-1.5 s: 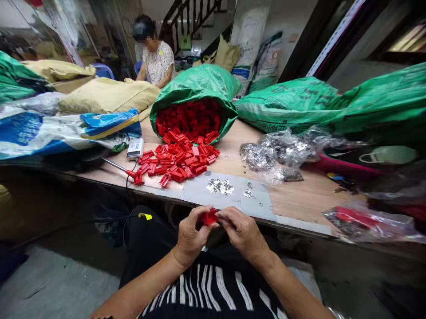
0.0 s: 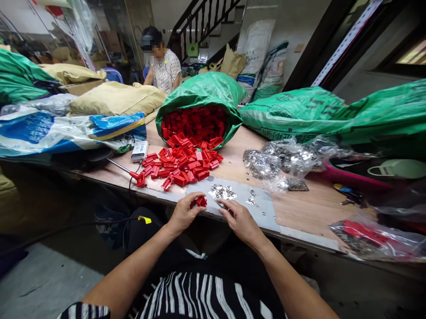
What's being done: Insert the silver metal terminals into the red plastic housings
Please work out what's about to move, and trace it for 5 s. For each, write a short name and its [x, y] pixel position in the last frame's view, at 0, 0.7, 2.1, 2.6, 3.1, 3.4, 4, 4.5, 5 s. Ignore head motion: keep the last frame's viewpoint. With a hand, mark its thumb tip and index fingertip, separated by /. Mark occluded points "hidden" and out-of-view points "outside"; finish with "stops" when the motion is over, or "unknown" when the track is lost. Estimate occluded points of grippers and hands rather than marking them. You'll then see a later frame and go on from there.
small yellow-handled screwdriver: [223, 206] [215, 209] [213, 208] [214, 209] [210, 209] [211, 209] [210, 210] [214, 211] [218, 213]
left hand: [205, 206]/[205, 195] [205, 209]/[209, 195] [204, 207]/[209, 195] [203, 208]/[209, 195] [205, 208]/[209, 196] [204, 208]/[207, 196] [203, 209]/[206, 197] [204, 208]/[209, 195] [200, 203]/[197, 206]
right hand: [221, 208]/[215, 202] [214, 209]/[209, 209] [213, 208]/[210, 210] [213, 209]/[210, 211] [213, 209]/[210, 211] [213, 209]/[210, 210] [212, 209]/[209, 211] [210, 209]/[207, 209] [218, 213]/[213, 207]

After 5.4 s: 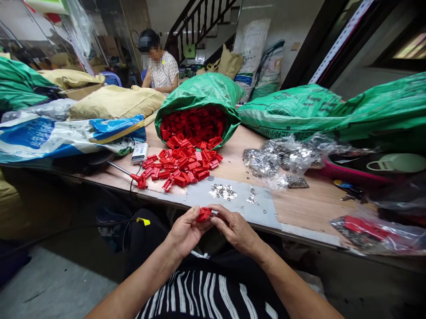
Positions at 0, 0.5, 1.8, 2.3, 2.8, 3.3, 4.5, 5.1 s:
red plastic housing: [204, 214] [205, 219] [207, 227] [199, 226] hidden hidden hidden hidden
red plastic housing: hidden hidden hidden hidden hidden hidden [206, 229] [210, 248]
small yellow-handled screwdriver: hidden hidden hidden [236, 217] [237, 198] [234, 199] [240, 201] [262, 205]
left hand: [200, 206]/[202, 209] [199, 209]/[206, 213] [204, 217]/[203, 225] [201, 229]/[201, 222] [193, 234]/[190, 225] [181, 208]/[180, 202] [206, 237]/[206, 220] [209, 239]/[213, 234]
right hand: [213, 218]/[205, 208] [214, 214]/[206, 215] [208, 231]/[209, 228] [226, 216]/[222, 211] [232, 196]/[228, 191] [231, 199]/[230, 198] [237, 198]/[233, 194] [256, 204]/[252, 202]

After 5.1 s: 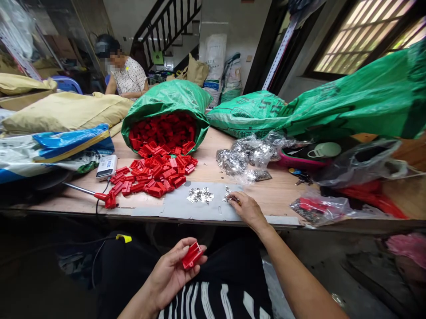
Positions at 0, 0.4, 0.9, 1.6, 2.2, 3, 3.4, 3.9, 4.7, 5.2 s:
red plastic housing: [192, 255] [188, 249] [189, 252] [187, 231] [185, 223] [185, 229] [184, 226] [184, 230] [182, 223] [184, 229]
small yellow-handled screwdriver: [236, 200] [241, 202] [240, 208] [235, 205] [203, 219] [202, 222] [201, 220] [200, 223] [211, 218] [208, 215]
silver metal terminal: hidden hidden [230, 207] [225, 204] [195, 218] hidden hidden hidden hidden hidden
left hand: [189, 247]/[194, 240] [183, 239]/[191, 231] [186, 242]/[192, 233] [190, 237]/[181, 222] [190, 227]/[187, 215] [189, 232]/[187, 221] [186, 230]/[184, 219] [187, 233]/[186, 220] [185, 228]/[180, 217] [188, 234]/[182, 219]
right hand: [231, 201]/[228, 199] [234, 201]/[231, 200] [234, 206]/[232, 207] [229, 205]/[228, 205] [197, 221]/[195, 222] [196, 226]/[193, 228] [197, 223]/[197, 224] [194, 224]/[191, 227] [199, 218]/[201, 217] [209, 202]/[208, 202]

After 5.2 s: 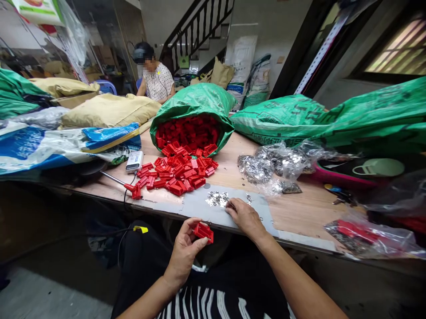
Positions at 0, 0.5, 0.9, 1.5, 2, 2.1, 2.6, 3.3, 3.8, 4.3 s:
red plastic housing: [203, 232] [201, 219] [203, 220] [207, 222] [207, 222] [205, 220] [199, 211] stops
small yellow-handled screwdriver: [228, 222] [225, 218] [225, 220] [224, 223] [224, 220] [224, 219] [215, 218] [209, 219] stops
left hand: [207, 238]/[201, 221] [201, 219]/[199, 203] [204, 220]/[203, 205] [208, 224]/[207, 209] [214, 231]/[210, 209] [211, 228]/[208, 211] [203, 218]/[206, 205] [204, 219]/[206, 207] stops
right hand: [228, 208]/[227, 209] [217, 218]/[217, 221] [211, 227]/[209, 231] [214, 228]/[219, 227] [212, 225]/[218, 223] [215, 221]/[215, 217] [215, 219]/[209, 217] [213, 219]/[207, 219] stops

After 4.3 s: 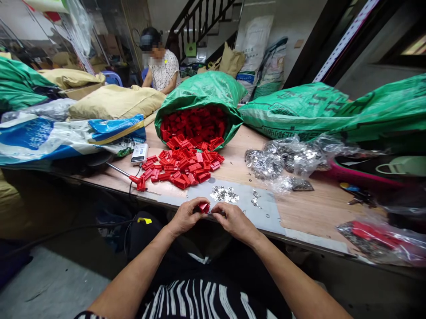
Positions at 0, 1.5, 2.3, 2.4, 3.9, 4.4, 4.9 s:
red plastic housing: [204, 207] [195, 209] [203, 218] [204, 219] hidden hidden hidden
small yellow-handled screwdriver: [213, 213] hidden hidden hidden [264, 206] [271, 214] [262, 212]
left hand: [206, 214]/[210, 204] [191, 201]/[193, 205] [198, 208]/[204, 210] [199, 208]/[204, 210] [192, 238]/[192, 229] [191, 241]/[190, 230] [199, 242]/[197, 235]
right hand: [216, 214]/[212, 215] [214, 216]/[209, 208] [213, 216]/[205, 213] [214, 215]/[205, 214] [258, 205]/[255, 204] [265, 214]/[260, 211] [261, 213]/[259, 212]

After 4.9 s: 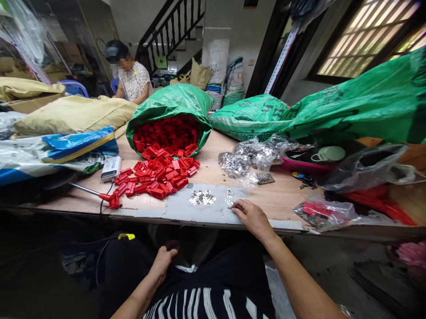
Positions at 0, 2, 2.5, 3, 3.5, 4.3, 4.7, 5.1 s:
red plastic housing: hidden hidden [180, 207] [174, 212] [178, 217] [185, 226] stops
small yellow-handled screwdriver: [236, 207] hidden hidden hidden [226, 207] [201, 223] [201, 222] [214, 216]
silver metal terminal: hidden hidden hidden hidden [211, 208] [192, 223] hidden hidden
left hand: [183, 250]/[181, 244] [160, 197]/[157, 187] [181, 215]/[181, 198] [167, 208]/[172, 199] [173, 211]/[178, 204] [191, 232]/[186, 220] stops

